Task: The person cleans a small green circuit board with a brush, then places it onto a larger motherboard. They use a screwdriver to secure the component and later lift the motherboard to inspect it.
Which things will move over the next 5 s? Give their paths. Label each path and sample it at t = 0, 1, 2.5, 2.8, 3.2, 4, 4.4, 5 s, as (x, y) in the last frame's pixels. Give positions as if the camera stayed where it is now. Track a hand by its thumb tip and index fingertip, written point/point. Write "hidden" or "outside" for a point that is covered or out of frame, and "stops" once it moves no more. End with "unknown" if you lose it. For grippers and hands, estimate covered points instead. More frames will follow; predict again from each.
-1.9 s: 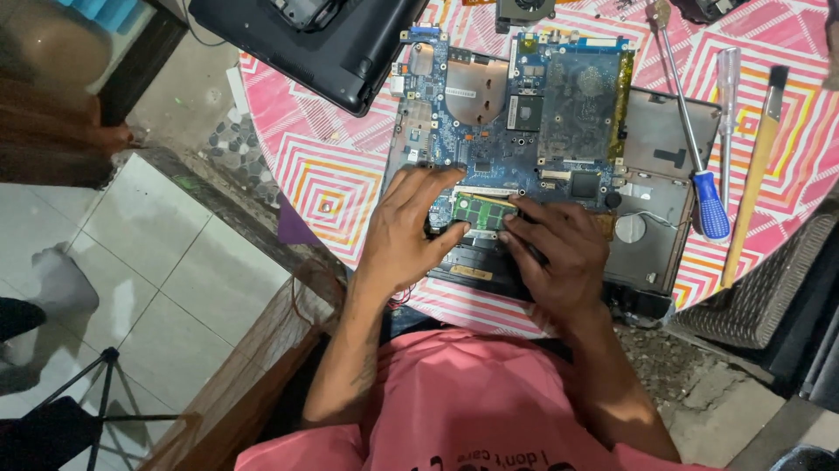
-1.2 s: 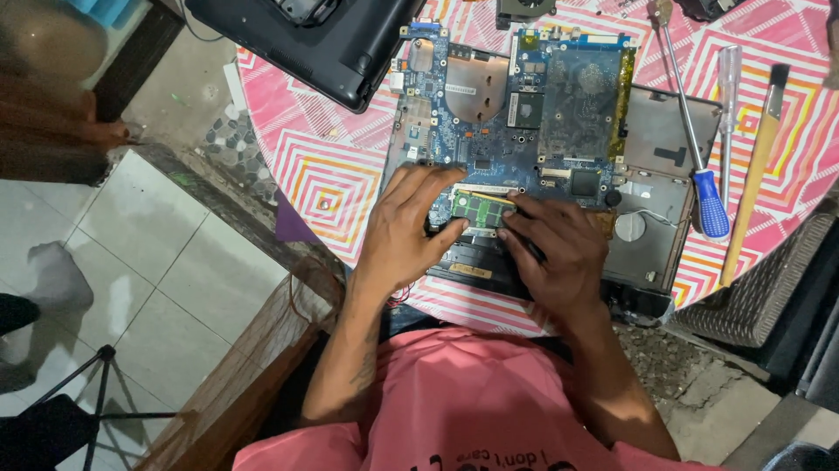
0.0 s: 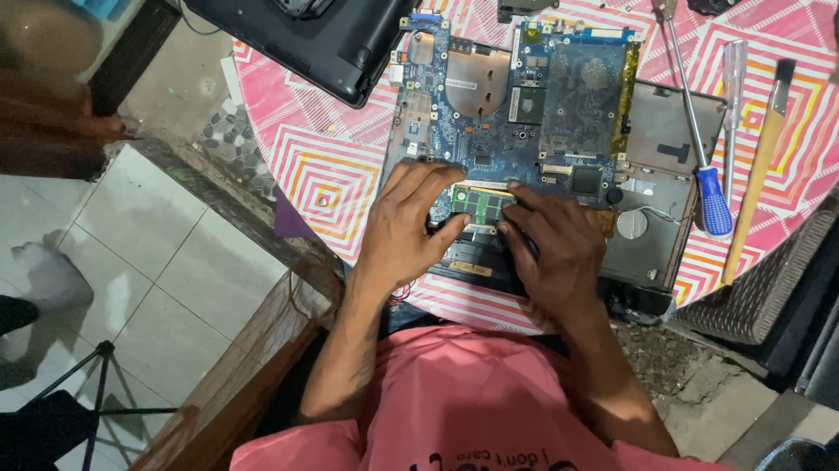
left hand: (463, 215)/(467, 176) (466, 213)/(467, 187) (468, 212)/(469, 190) (466, 213)/(465, 192) (467, 214)/(458, 197) (464, 213)/(465, 167) (462, 212)/(465, 178) (463, 212)/(470, 178)
right hand: (504, 217)/(504, 209) (505, 213)/(506, 205) (505, 215)/(506, 215) (505, 216)/(507, 215) (506, 212)/(506, 210) (505, 208)/(505, 208) (504, 208)/(504, 207) (502, 209)/(500, 193)

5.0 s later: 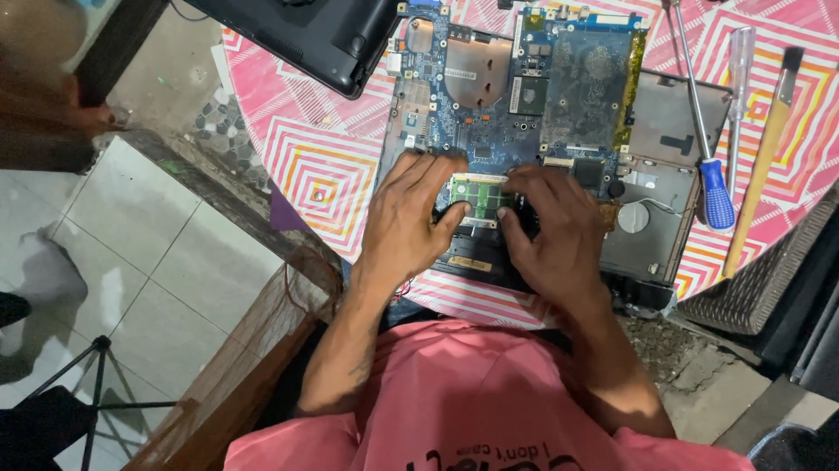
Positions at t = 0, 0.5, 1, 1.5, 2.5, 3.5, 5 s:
thin brush with long wooden handle: (762, 162) (762, 162) (762, 162) (762, 162) (762, 162) (785, 154) (643, 293)
left hand: (463, 206)/(470, 171) (465, 201)/(474, 166) (461, 204)/(479, 164) (453, 198)/(477, 164) (457, 201)/(480, 161) (455, 192)/(480, 169) (427, 186)/(465, 164)
right hand: (503, 203)/(501, 186) (505, 201)/(501, 182) (503, 205)/(501, 176) (507, 199)/(502, 176) (499, 204)/(510, 185) (772, 194)/(793, 198) (607, 257)/(591, 254)

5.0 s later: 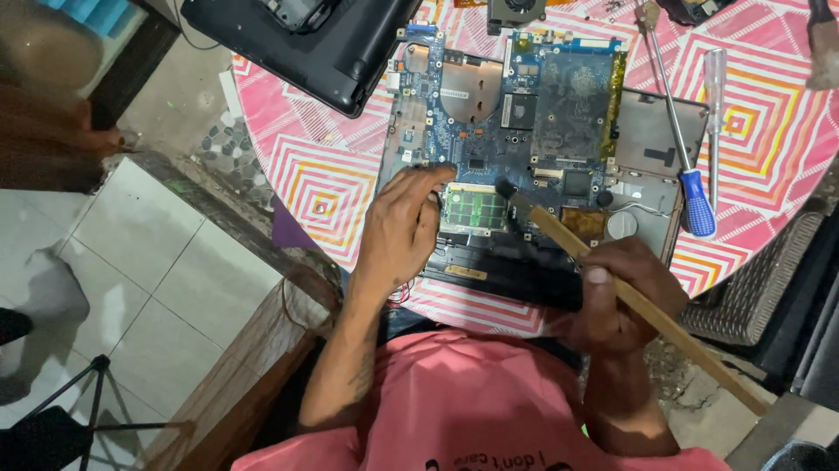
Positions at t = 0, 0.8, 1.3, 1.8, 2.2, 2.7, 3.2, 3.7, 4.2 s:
thin brush with long wooden handle: (629, 296) (577, 282) (625, 292) (676, 288) (673, 287) (646, 288) (635, 278) (633, 279) (739, 258)
left hand: (423, 197)/(459, 176) (423, 198)/(458, 176) (436, 196)/(459, 176) (454, 200)/(459, 180) (461, 217)/(465, 184) (454, 227)/(471, 181) (455, 226)/(470, 176) (454, 227)/(472, 181) (461, 218)/(471, 181)
right hand: (594, 261)/(579, 259) (552, 270)/(538, 272) (593, 272)/(574, 275) (640, 274)/(624, 269) (635, 271)/(617, 268) (610, 277)/(592, 280) (601, 261)/(583, 270) (597, 261)/(577, 268) (738, 289)/(722, 256)

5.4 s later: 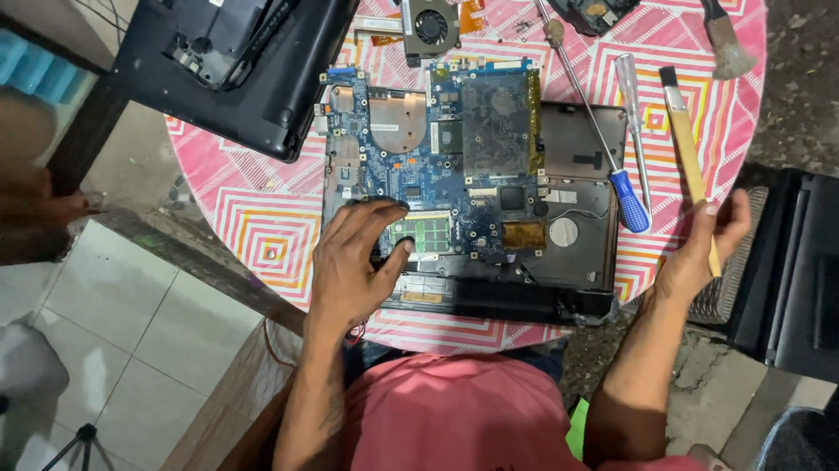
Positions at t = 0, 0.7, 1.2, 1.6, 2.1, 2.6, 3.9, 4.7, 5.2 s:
thin brush with long wooden handle: (691, 170) (670, 159) stops
left hand: (408, 239)/(406, 212) (406, 242)/(404, 215) (400, 245)/(399, 216) (342, 246)/(347, 229) (318, 218)/(323, 207) (328, 213)/(326, 201) stops
right hand: (713, 208)/(735, 194) (673, 270)/(720, 230) (712, 260)/(726, 234) (597, 253)/(603, 243) (558, 249)/(568, 226) (544, 239)/(547, 215) (551, 232)/(547, 212) stops

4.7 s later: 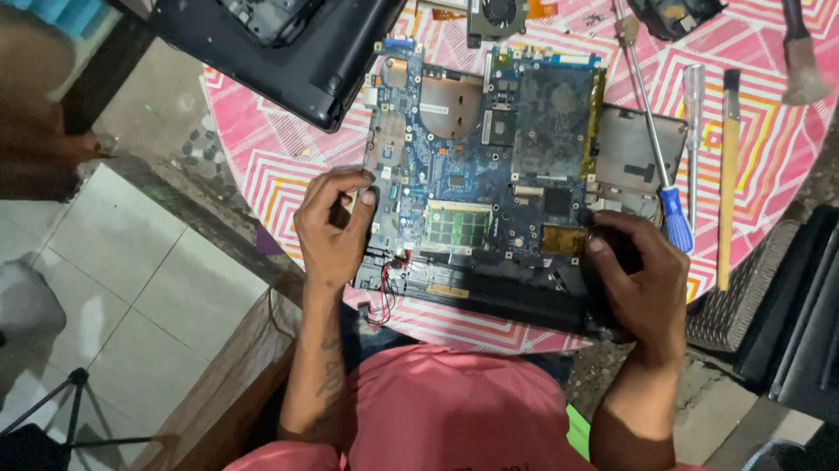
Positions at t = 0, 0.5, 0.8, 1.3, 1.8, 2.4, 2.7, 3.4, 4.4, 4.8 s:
small green RAM module: (458, 226) (458, 226) (458, 226) (458, 226) (458, 226) (453, 227) (450, 228) (467, 240) (499, 225) hidden
blue laptop motherboard: (484, 156) (484, 156) (484, 156) (484, 156) (484, 156) (484, 152) (483, 147) (516, 152) (618, 125) (573, 230)
left hand: (369, 192)/(371, 182) (370, 190)/(372, 185) (373, 195)/(376, 200) (373, 196)/(377, 205) (395, 213)/(400, 200) (394, 212)/(400, 198) (395, 214)/(398, 199) (378, 219)/(388, 186) (418, 229)/(421, 187) (399, 237)/(407, 221)
right hand: (595, 240)/(601, 217) (594, 240)/(598, 220) (594, 241)/(596, 223) (593, 241)/(595, 224) (588, 244)/(596, 221) (586, 243)/(601, 217) (590, 241)/(618, 215) (627, 261)/(665, 219) (679, 257)/(719, 239) (655, 260)/(728, 213)

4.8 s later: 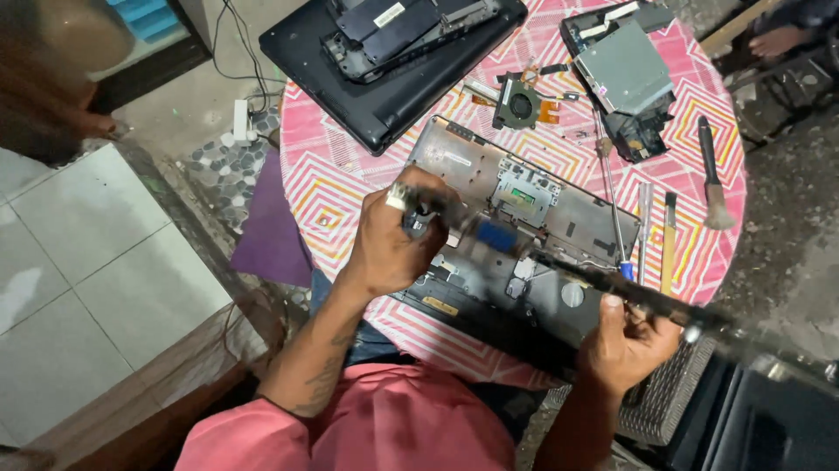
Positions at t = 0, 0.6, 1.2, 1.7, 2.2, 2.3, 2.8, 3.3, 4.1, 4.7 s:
blue laptop motherboard: (557, 259) (486, 301) (460, 296) (461, 297) (362, 311) (357, 308) (416, 300) (448, 299) (443, 273) (445, 290)
left hand: (434, 221)/(450, 204) (389, 237)/(416, 226) (407, 202)/(407, 205) (406, 240)/(396, 222) (295, 249)/(296, 218) (292, 252)/(296, 215) (385, 209)/(393, 206) (443, 251)/(432, 174) (432, 156)/(437, 172) (419, 165)/(410, 180)
right hand: (614, 295)/(667, 268) (607, 335)/(580, 304) (563, 322)/(548, 318) (569, 328)/(547, 310) (463, 359)/(448, 308) (455, 325)/(449, 314) (475, 335)/(489, 317) (503, 335)/(513, 318) (489, 333)/(492, 327) (475, 355)/(490, 335)

